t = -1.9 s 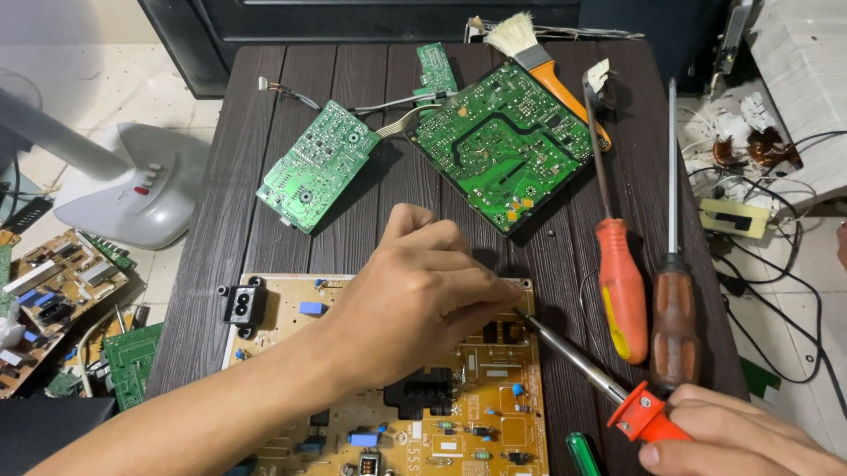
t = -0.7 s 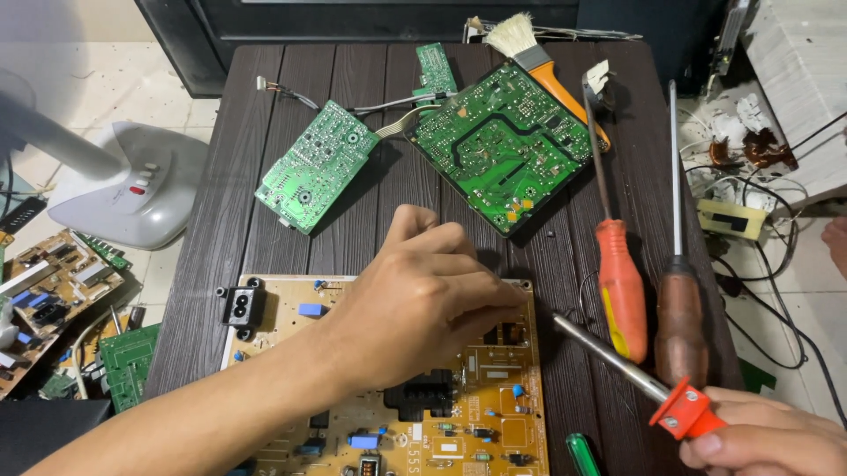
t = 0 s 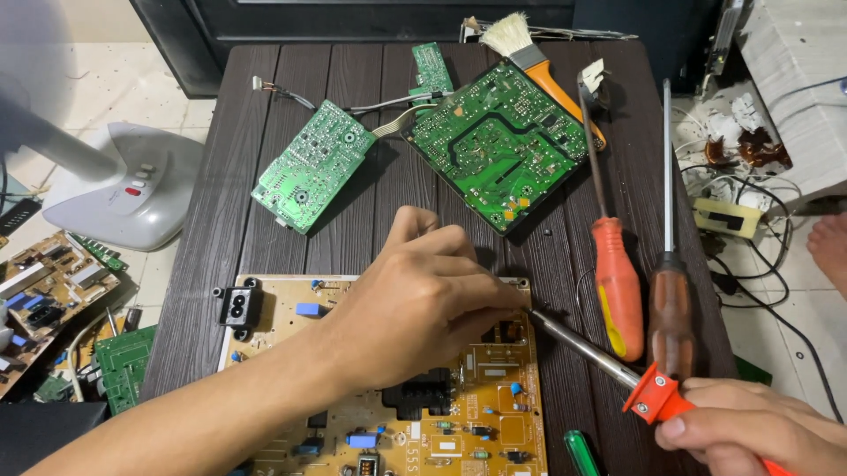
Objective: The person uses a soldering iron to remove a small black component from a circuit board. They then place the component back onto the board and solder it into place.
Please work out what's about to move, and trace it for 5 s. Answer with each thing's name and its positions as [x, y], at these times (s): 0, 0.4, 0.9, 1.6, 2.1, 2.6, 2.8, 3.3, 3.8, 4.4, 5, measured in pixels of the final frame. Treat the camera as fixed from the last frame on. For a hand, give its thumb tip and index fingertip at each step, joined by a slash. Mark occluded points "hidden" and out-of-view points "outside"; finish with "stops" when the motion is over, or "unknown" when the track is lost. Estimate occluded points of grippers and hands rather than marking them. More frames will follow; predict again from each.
right hand: [700, 440]/[665, 420] [700, 432]/[667, 421] [708, 419]/[669, 420] [713, 422]/[675, 420] [714, 425]/[675, 422] [718, 431]/[677, 421] [719, 434]/[677, 421] [713, 433]/[677, 419] [708, 439]/[683, 424] stops

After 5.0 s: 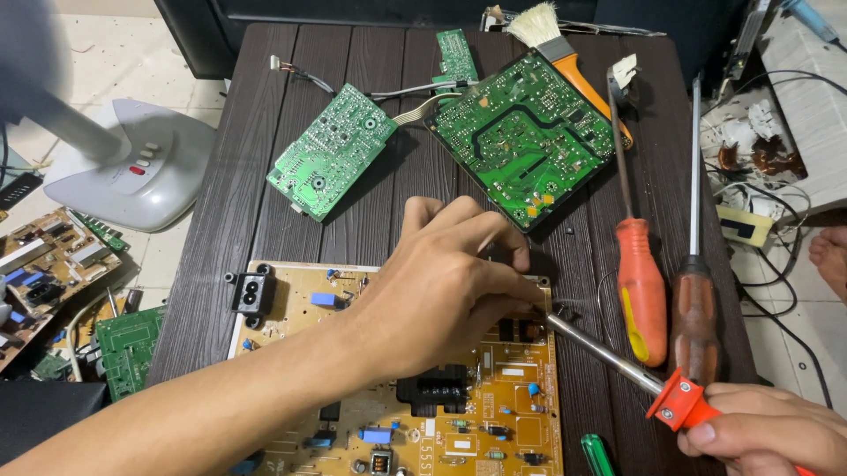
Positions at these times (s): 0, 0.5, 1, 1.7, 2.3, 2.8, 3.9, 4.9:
red-handled soldering iron: [675, 398] [675, 400] [683, 402] [688, 400] [695, 396] [690, 403] [695, 396] [701, 414]
small black component: hidden hidden hidden hidden [533, 290] [522, 275] [507, 265] hidden
left hand: [535, 310]/[543, 302] [536, 311]/[547, 303] [537, 312]/[550, 303] [530, 302]/[547, 282] [527, 291]/[533, 289] [514, 282]/[511, 282] [501, 274]/[497, 268] [535, 300]/[525, 283]
right hand: [728, 450]/[695, 427] [716, 456]/[698, 432] [696, 430]/[699, 462] [700, 427]/[696, 457] [712, 424]/[689, 441] [740, 453]/[699, 434] [725, 433]/[688, 415] [741, 474]/[716, 437]

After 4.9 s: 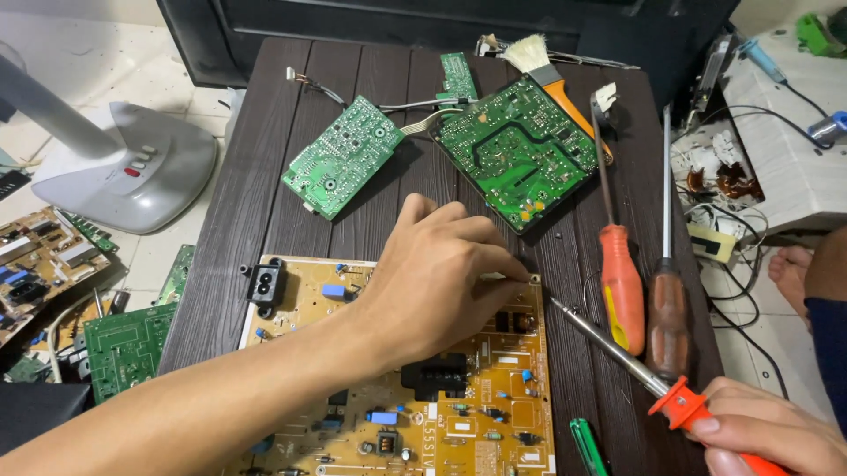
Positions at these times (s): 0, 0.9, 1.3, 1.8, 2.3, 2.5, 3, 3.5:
red-handled soldering iron: [678, 402] [675, 404] [649, 391] [644, 387] [643, 388] [649, 392] [667, 395] [669, 397]
right hand: [713, 455]/[691, 421] [712, 457]/[695, 424] [680, 432]/[666, 404] [679, 430]/[663, 398] [675, 430]/[664, 400] [682, 435]/[664, 405] [707, 446]/[691, 413] [707, 446]/[695, 413]

